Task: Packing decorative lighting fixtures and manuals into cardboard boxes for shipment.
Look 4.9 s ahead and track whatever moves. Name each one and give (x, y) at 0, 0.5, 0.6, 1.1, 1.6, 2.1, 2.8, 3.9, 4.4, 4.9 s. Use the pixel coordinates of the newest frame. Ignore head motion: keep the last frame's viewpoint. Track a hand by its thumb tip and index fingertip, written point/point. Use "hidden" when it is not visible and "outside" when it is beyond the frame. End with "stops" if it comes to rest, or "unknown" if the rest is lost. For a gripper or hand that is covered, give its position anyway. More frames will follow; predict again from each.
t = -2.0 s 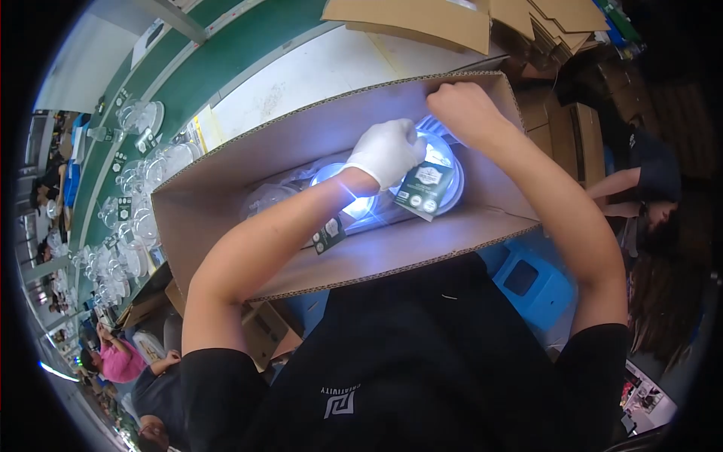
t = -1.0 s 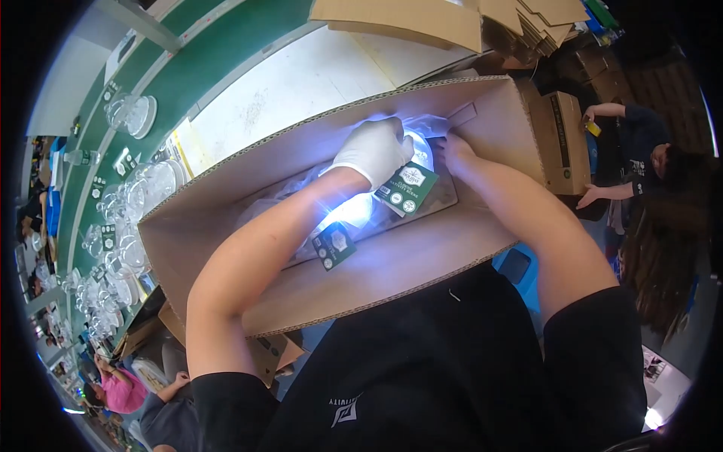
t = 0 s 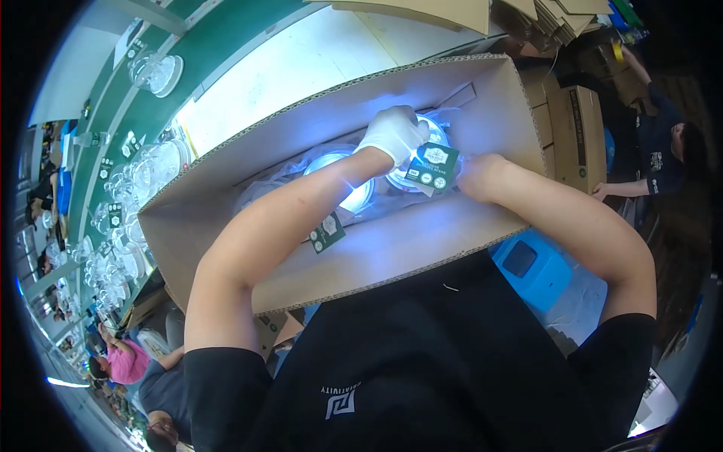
long open cardboard box: (339, 186) (339, 186) (339, 186) (339, 186) (344, 183) (356, 173) (346, 183) (365, 155) (359, 161) (344, 190)
clear dome lamp with green tag: (156, 73) (156, 73) (156, 73) (156, 73) (156, 73) (156, 73) (156, 73) outside outside (240, 85)
left hand: (427, 126)/(413, 126) (430, 149)/(413, 138) (427, 146)/(408, 134) (438, 159)/(422, 142) (432, 173)/(429, 165) (423, 176)/(430, 164) (427, 165)/(427, 155) outside outside (207, 59)/(203, 59)
right hand: (471, 186)/(477, 187) (470, 199)/(453, 196) (469, 200)/(452, 196) (473, 185)/(468, 181) (487, 112)/(499, 56) (491, 106)/(499, 50) (494, 105)/(492, 45) (498, 99)/(489, 43) (482, 88)/(480, 45) outside

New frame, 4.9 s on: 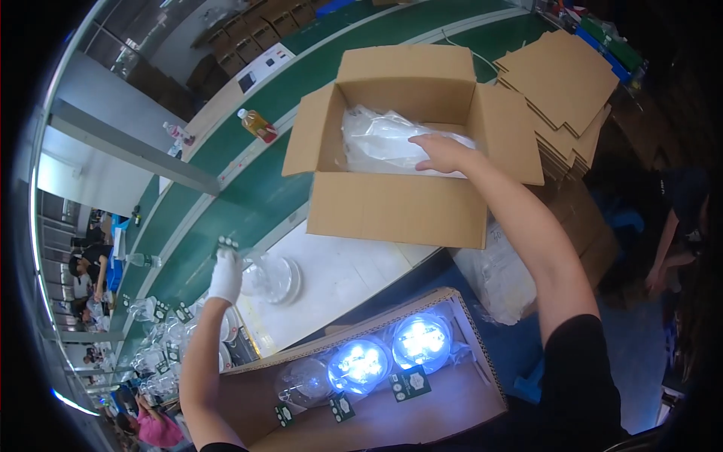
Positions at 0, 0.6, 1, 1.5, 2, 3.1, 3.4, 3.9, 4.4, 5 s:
clear dome lamp with green tag: (269, 279) (255, 311) (250, 314) stops
clear plastic bag: (401, 142) (390, 146) (381, 139) (373, 136) (297, 265) (299, 366) (290, 369) (266, 376) (230, 423) (334, 425)
clear plastic bag: hidden hidden hidden hidden hidden (369, 167) (339, 202) (393, 134) (354, 257) hidden
left hand: (234, 261)/(231, 259) (228, 313)/(223, 308) (214, 386)/(210, 378) (229, 421)/(222, 415) (294, 331)/(261, 295) outside outside outside outside/(191, 450) (256, 437)/(264, 433)
right hand: (414, 162)/(407, 138) (413, 133)/(410, 132) (404, 116)/(403, 111) (379, 56)/(388, 47) (283, 330)/(281, 319) (418, 111)/(432, 91) (364, 204)/(348, 184) (440, 122)/(440, 110) (316, 382)/(285, 372) (430, 419)/(431, 409)

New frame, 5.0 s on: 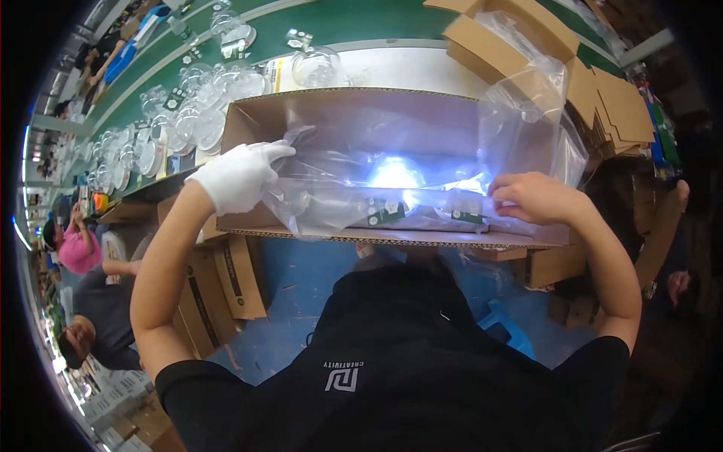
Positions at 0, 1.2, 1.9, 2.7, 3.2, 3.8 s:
clear dome lamp with green tag: (472, 192) (472, 192) (472, 192) (474, 190) (604, 271) hidden
long open cardboard box: (390, 167) (390, 167) (390, 167) (426, 173) (629, 255) (603, 252)
clear plastic bag: (395, 186) (403, 191) (409, 196) (447, 200) (603, 260) hidden
left hand: (254, 188)/(266, 189) (311, 196)/(310, 197) (353, 215)/(368, 185) (199, 204)/(205, 180) (312, 332)/(319, 308) (395, 327)/(388, 324)
right hand: (503, 213)/(503, 206) (478, 202)/(474, 172) (479, 278)/(488, 228) (432, 243)/(438, 232) (623, 299)/(625, 296) (605, 258)/(610, 253)

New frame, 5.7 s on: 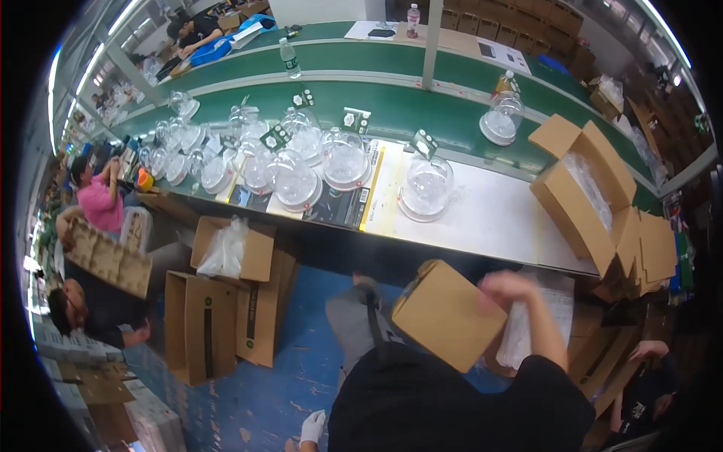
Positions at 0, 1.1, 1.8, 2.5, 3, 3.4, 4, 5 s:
clear dome lamp with green tag: (502, 118) (550, 130) (390, 87) (332, 192) (347, 221) (365, 208) (359, 213) (386, 209)
left hand: (323, 411)/(323, 408) (320, 297)/(319, 301) (311, 139)/(355, 125) (294, 185)/(302, 174) (345, 186)/(366, 186) (334, 228)/(359, 213) (336, 227)/(340, 217) (394, 194)/(390, 174)
right hand: (491, 290)/(493, 297) (566, 113)/(565, 107) (419, 22)/(423, 14) (338, 163)/(349, 144) (338, 190)/(352, 168) (400, 171)/(413, 163) (374, 195)/(385, 182) (394, 242)/(414, 207)

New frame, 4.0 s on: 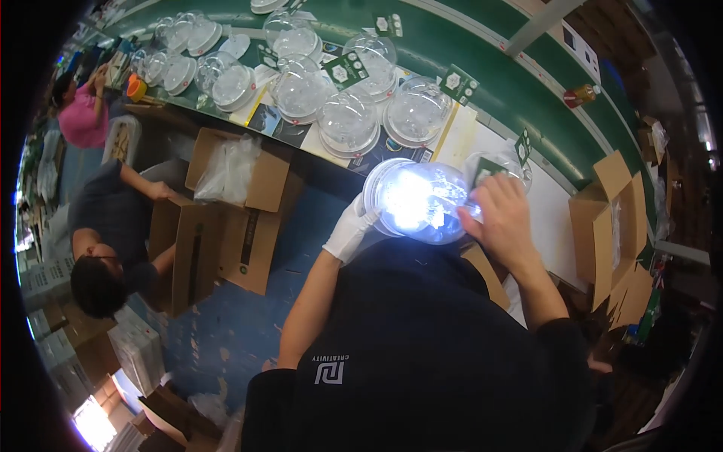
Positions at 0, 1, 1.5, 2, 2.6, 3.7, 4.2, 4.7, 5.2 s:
clear dome lamp with green tag: (500, 172) (500, 172) (500, 172) (500, 172) (500, 172) (494, 172) (489, 128) (488, 127) (497, 150)
clear dome lamp with green tag: (418, 201) (435, 186) (425, 186) (423, 182) (434, 179) (445, 171) (447, 168) (425, 162) (413, 159)
left hand: (384, 208)/(381, 188) (455, 184)/(458, 162) (409, 211)/(411, 195) (459, 186)/(457, 168) (451, 204)/(463, 191) (445, 187)/(439, 160) (451, 188)/(443, 168) (412, 161)/(405, 156) (404, 172)/(409, 154)
right hand: (460, 208)/(479, 201) (430, 220)/(456, 186) (423, 210)/(436, 185) (426, 212)/(435, 192) (420, 205)/(445, 168) (463, 195)/(505, 189) (468, 164)/(507, 139) (452, 154)/(500, 147) (471, 174)/(505, 165)

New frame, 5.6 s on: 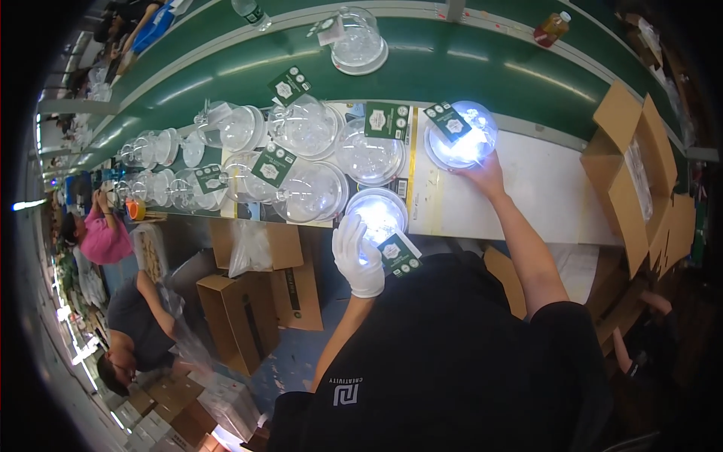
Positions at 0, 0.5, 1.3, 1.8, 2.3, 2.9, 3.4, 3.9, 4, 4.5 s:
clear dome lamp with green tag: (461, 136) (456, 135) (456, 135) (457, 142) (455, 158) (454, 156) (472, 154) (464, 151) (451, 155) (452, 126)
clear dome lamp with green tag: (375, 223) (379, 218) (402, 201) (469, 178) stops
left hand: (367, 237)/(365, 222) (367, 230)/(359, 213) (400, 206)/(392, 178) (480, 141)/(485, 126) (452, 131)/(449, 133) (475, 181)/(484, 165) (493, 157)/(507, 152) (465, 152)/(447, 155) (454, 144)/(434, 139) (452, 125)/(439, 108)
right hand: (454, 172)/(480, 138) (407, 194)/(411, 169) (451, 195)/(462, 176) (442, 172)/(481, 135) (458, 188)/(486, 143) (458, 179)/(486, 143) (455, 185)/(486, 144) (456, 189)/(483, 143) (454, 187)/(481, 143) (538, 80)/(539, 77)

